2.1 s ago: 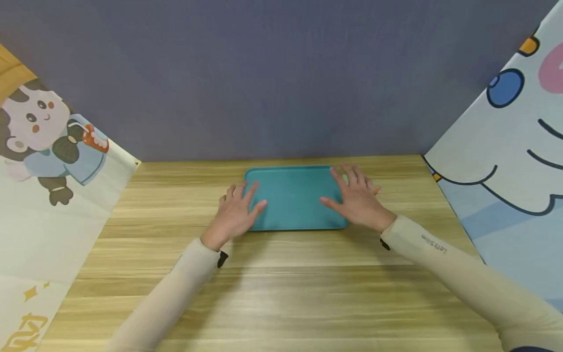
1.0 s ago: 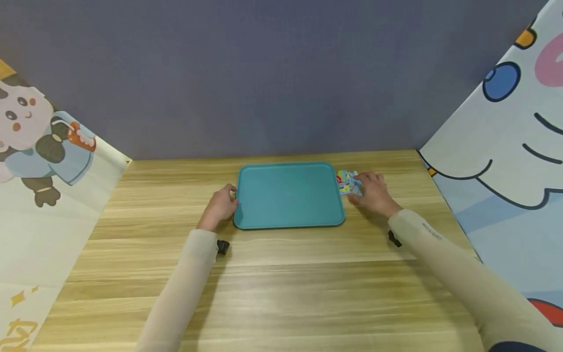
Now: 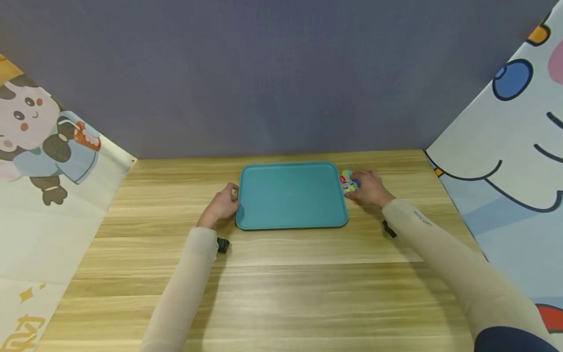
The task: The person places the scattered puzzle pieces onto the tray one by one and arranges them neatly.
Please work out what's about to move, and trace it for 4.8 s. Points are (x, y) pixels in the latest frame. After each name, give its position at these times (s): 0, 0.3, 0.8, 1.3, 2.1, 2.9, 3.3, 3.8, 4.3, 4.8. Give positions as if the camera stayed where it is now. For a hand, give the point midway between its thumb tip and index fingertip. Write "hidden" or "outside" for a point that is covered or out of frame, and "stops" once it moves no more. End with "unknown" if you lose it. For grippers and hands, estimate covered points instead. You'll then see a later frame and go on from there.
yellow and blue patterned puzzle piece: (351, 187) (351, 186) (351, 186) (351, 184) (317, 191) (282, 190) (270, 190) (261, 188) (255, 187) (255, 185)
right hand: (352, 186) (351, 186) (351, 186) (353, 185) (320, 193) (284, 192) (271, 193) (262, 190) (255, 189) (266, 183)

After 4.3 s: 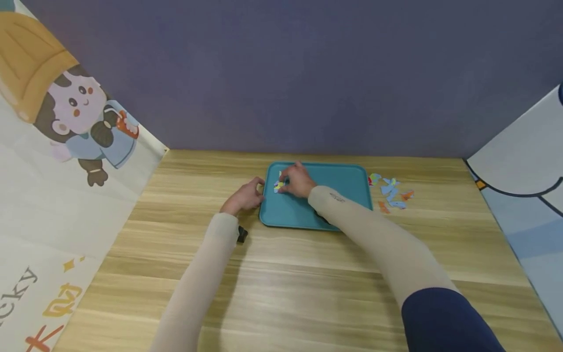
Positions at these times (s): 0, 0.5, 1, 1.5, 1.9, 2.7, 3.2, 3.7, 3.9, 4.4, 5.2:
curved light blue puzzle piece with yellow tip: (387, 188) (387, 188) (387, 188) (387, 188) hidden hidden (387, 185) (388, 184) (387, 184) (380, 180) (345, 181)
right hand: (280, 187) (292, 182) (310, 179) (330, 175) (349, 174) (380, 178) (386, 185) (391, 186) (390, 185) (383, 182) (350, 183)

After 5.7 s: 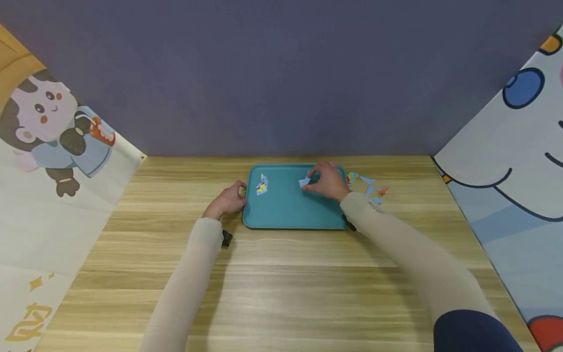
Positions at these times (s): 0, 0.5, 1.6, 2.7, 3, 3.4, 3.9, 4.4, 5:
curved light blue puzzle piece with yellow tip: (304, 181) (289, 186) (275, 184) stops
right hand: (308, 184) (291, 187) (277, 187) (311, 179) (322, 176) (341, 174) (354, 178) stops

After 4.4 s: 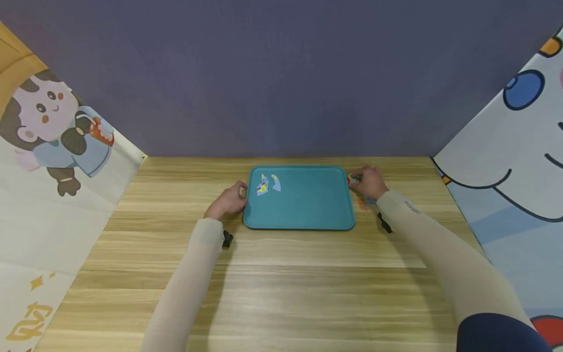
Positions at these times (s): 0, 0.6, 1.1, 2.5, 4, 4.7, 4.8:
red and green puzzle piece: (353, 180) (353, 179) (354, 178) (319, 178) (290, 183) stops
right hand: (354, 181) (356, 181) (358, 179) (322, 181) (290, 185) (310, 175) (316, 173)

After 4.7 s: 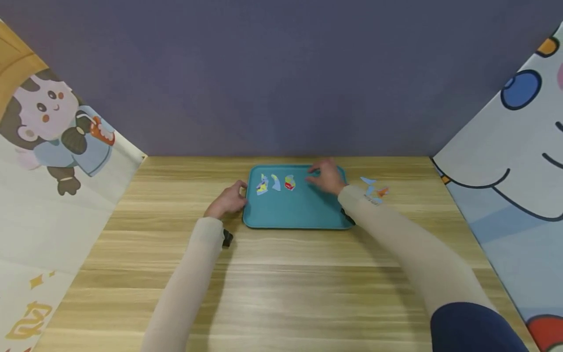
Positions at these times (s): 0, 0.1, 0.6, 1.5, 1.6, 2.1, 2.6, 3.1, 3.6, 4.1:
light blue triangular puzzle piece: (368, 181) (368, 181) (368, 181) (368, 180) (367, 180) (365, 178) (358, 174) (333, 172) (309, 177) (303, 179)
right hand: (310, 175) (315, 173) (342, 165) (374, 181) (374, 182) (373, 181) (364, 178) (340, 176) (317, 179) (309, 182)

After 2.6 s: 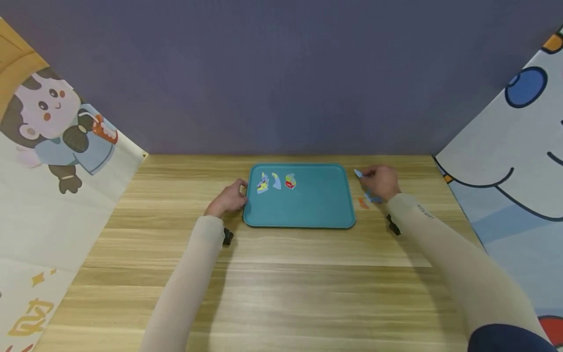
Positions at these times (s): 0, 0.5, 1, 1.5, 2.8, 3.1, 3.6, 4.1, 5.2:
light blue triangular puzzle piece: (359, 173) (334, 171) (310, 176) (304, 178) stops
right hand: (366, 177) (341, 175) (317, 178) (309, 181) (329, 175) (343, 171) (364, 176) (385, 187) (388, 192)

